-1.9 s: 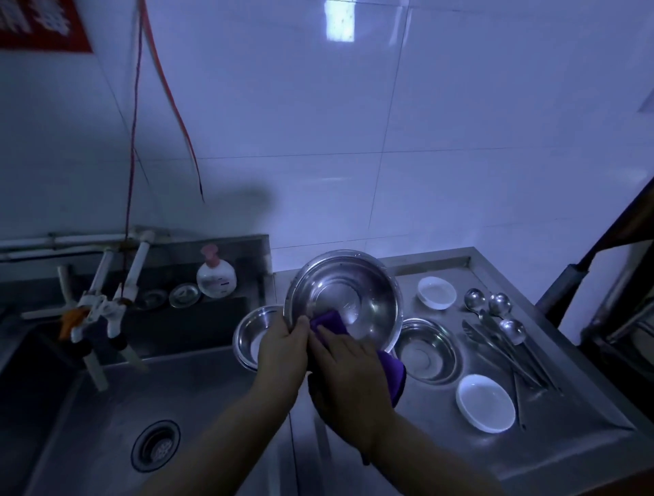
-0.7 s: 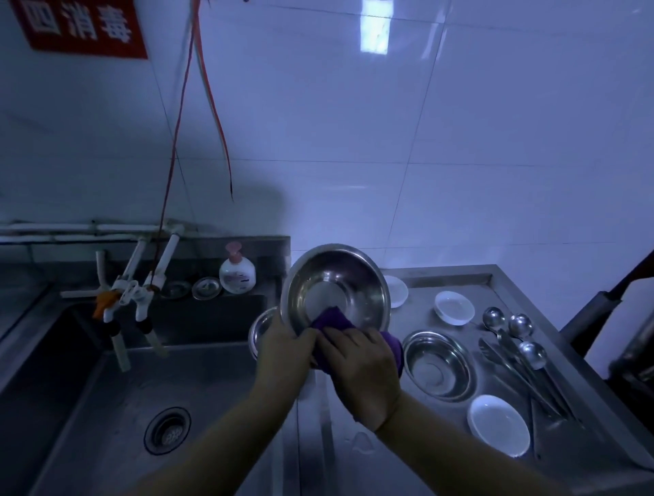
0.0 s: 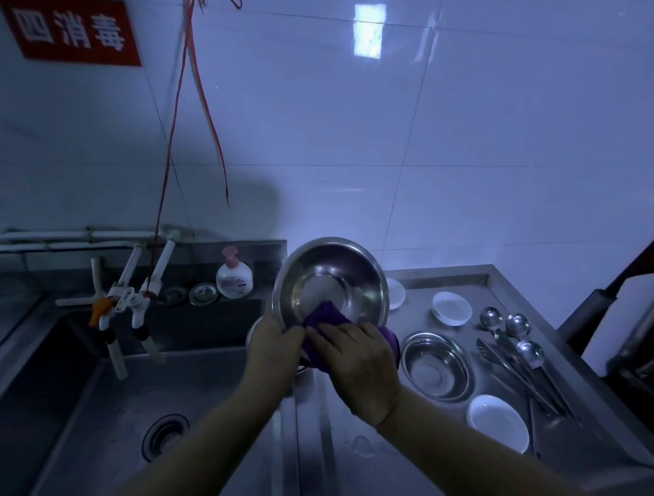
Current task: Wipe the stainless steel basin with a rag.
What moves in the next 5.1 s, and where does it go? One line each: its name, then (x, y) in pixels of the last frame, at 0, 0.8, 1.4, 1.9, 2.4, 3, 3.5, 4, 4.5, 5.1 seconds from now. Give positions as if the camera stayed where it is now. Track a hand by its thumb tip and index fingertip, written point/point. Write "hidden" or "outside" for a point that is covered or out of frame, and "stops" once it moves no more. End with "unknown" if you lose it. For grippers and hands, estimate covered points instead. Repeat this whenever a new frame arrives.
stainless steel basin: (330, 294) (324, 292) (319, 295) (325, 317) (313, 337) (325, 338) (325, 340) (332, 315) (324, 314) (336, 331)
purple rag: (342, 329) (336, 323) (326, 335) (366, 313) (346, 337) (388, 341) (362, 306) (372, 341) (361, 284) (362, 287)
left hand: (299, 334)/(302, 315) (288, 319)/(301, 299) (280, 306)/(289, 294) (290, 300)/(302, 288) (288, 305)/(299, 306) (300, 326)/(301, 344) (293, 286)/(332, 307) (295, 279)/(312, 292) (282, 283)/(299, 294) (290, 284)/(304, 298)
right hand: (313, 342)/(309, 330) (322, 332)/(313, 326) (310, 359)/(303, 333) (316, 332)/(306, 300) (351, 368)/(326, 351) (367, 325)/(372, 291) (324, 326)/(321, 300) (384, 278)/(365, 261) (334, 303)/(330, 270) (361, 281)/(342, 264)

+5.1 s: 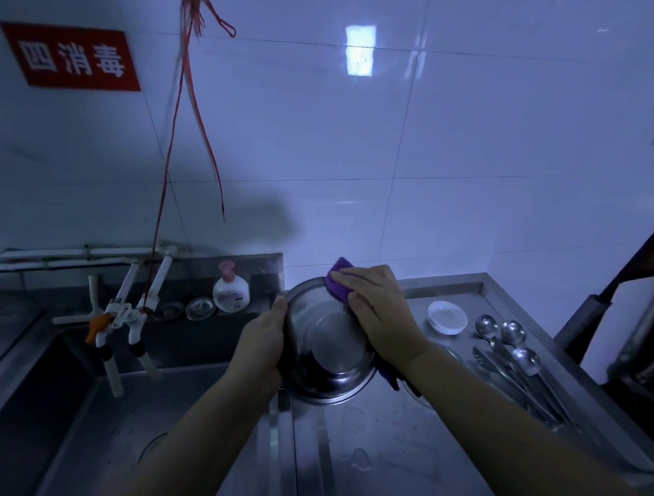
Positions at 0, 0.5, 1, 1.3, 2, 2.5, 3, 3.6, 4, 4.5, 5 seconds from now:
stainless steel basin: (329, 341) (326, 330) (323, 310) (327, 308) (315, 319) (311, 333) (295, 314) (276, 339) (278, 350) stops
purple rag: (353, 297) (371, 317) (362, 323) (348, 333) (369, 331) (345, 323) (346, 349) (381, 410) (374, 419) (361, 429) (417, 457)
left hand: (284, 296)/(298, 309) (285, 286)/(302, 299) (288, 293)/(326, 302) (286, 301)/(326, 307) (265, 289)/(289, 294) (313, 308)/(306, 320) (298, 371)/(300, 365) (269, 376)/(274, 369) (262, 391)/(273, 387) (286, 403)/(276, 387) (357, 412)/(356, 399)
right hand: (351, 291)/(333, 275) (370, 284)/(350, 264) (349, 346)/(352, 311) (323, 354)/(308, 333) (374, 298)/(363, 282) (339, 280)/(320, 274) (328, 329)/(323, 322) (370, 374)/(365, 367) (368, 388)/(362, 380) (357, 396)/(352, 387) (419, 414)/(412, 402)

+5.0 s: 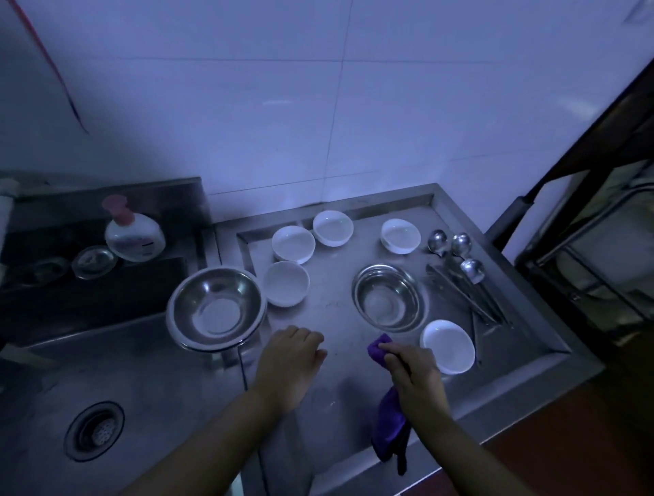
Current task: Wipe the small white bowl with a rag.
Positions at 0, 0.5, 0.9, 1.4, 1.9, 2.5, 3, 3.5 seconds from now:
purple rag: (389, 407) (497, 359) (515, 341) (519, 305) (513, 257) (478, 255) (506, 245) (540, 237)
small white bowl: (448, 347) (448, 347) (455, 344) (465, 283) (485, 240) (481, 236) (507, 229) (552, 235)
left hand: (320, 367)/(317, 354) (429, 346)/(420, 343) (439, 354)/(442, 350) (461, 298)/(453, 277) (478, 228)/(466, 236) (465, 215)/(482, 207) (511, 231)/(495, 200) (540, 217)/(560, 196)
right hand: (389, 360)/(381, 349) (492, 321)/(483, 316) (506, 304)/(497, 300) (517, 270)/(512, 261) (488, 275)/(474, 256) (466, 278)/(458, 267) (506, 264)/(501, 256) (535, 249)/(539, 246)

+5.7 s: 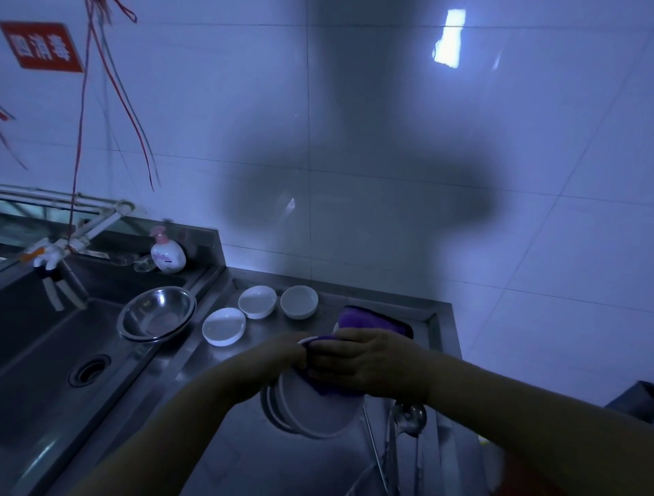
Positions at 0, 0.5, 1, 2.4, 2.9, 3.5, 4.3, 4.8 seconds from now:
purple rag: hidden hidden (380, 375) (389, 385) (377, 311) (361, 304) (371, 315) (340, 331)
small white bowl: hidden hidden (346, 352) (385, 349) (360, 359) (350, 347) (350, 344) (328, 330)

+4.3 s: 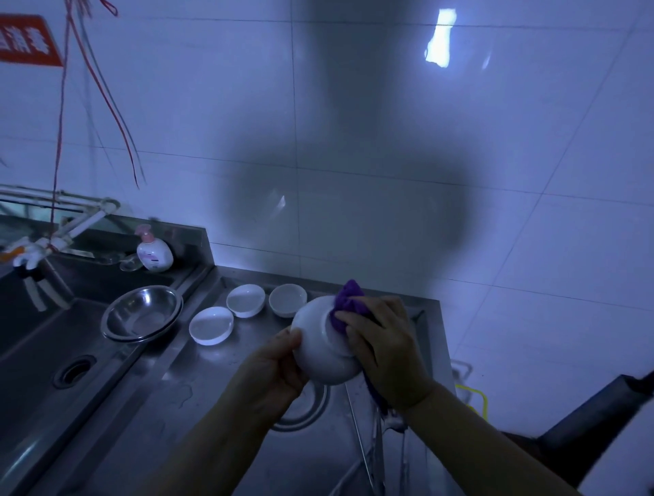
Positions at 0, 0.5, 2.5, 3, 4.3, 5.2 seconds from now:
purple rag: (353, 312) (321, 328) (381, 435) (398, 392) (392, 313) (336, 297)
small white bowl: (327, 341) (305, 327) (269, 466) (287, 438) hidden hidden
small white bowl: (345, 326) (345, 326) (345, 326) (345, 326) (359, 291) (332, 260)
left hand: (303, 333)/(320, 321) (291, 323)/(320, 320) outside (330, 342)/(324, 344) (351, 276)/(348, 267) (321, 264)/(320, 241)
right hand: (347, 319)/(343, 311) (298, 360)/(293, 339) (380, 380)/(374, 365) (407, 352)/(404, 336) (401, 289)/(409, 275) (316, 302)/(319, 285)

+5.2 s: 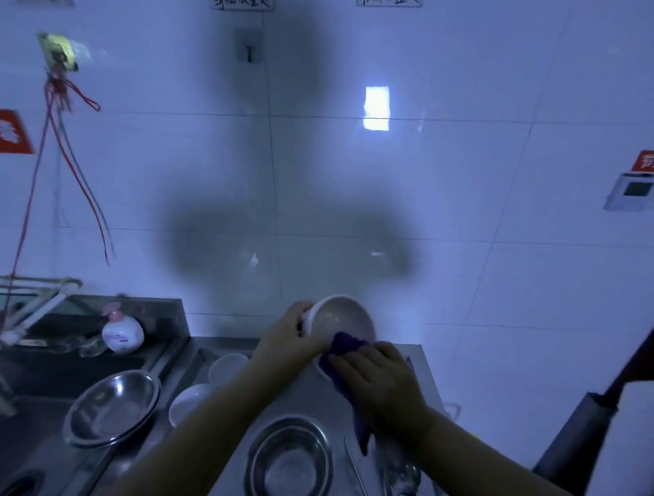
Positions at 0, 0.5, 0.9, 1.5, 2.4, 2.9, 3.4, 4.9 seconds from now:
purple rag: (347, 368) (343, 388) (312, 390) (324, 375) (335, 375) (339, 375) (348, 405) (353, 384)
small white bowl: (339, 332) (322, 378) (321, 338) (329, 322) (321, 359) (314, 369) (318, 377) (322, 351)
left hand: (332, 340)/(327, 315) (315, 353)/(331, 340) (297, 330)/(307, 313) (308, 328)/(307, 309) (301, 345)/(323, 321) (299, 355)/(322, 339) (308, 371)/(311, 325) (299, 360)/(318, 343)
right hand: (330, 376)/(330, 359) (334, 396)/(324, 390) (291, 388)/(295, 363) (299, 371)/(306, 349) (330, 383)/(317, 374) (313, 411)/(280, 381) (344, 423)/(329, 407) (360, 320)/(349, 301)

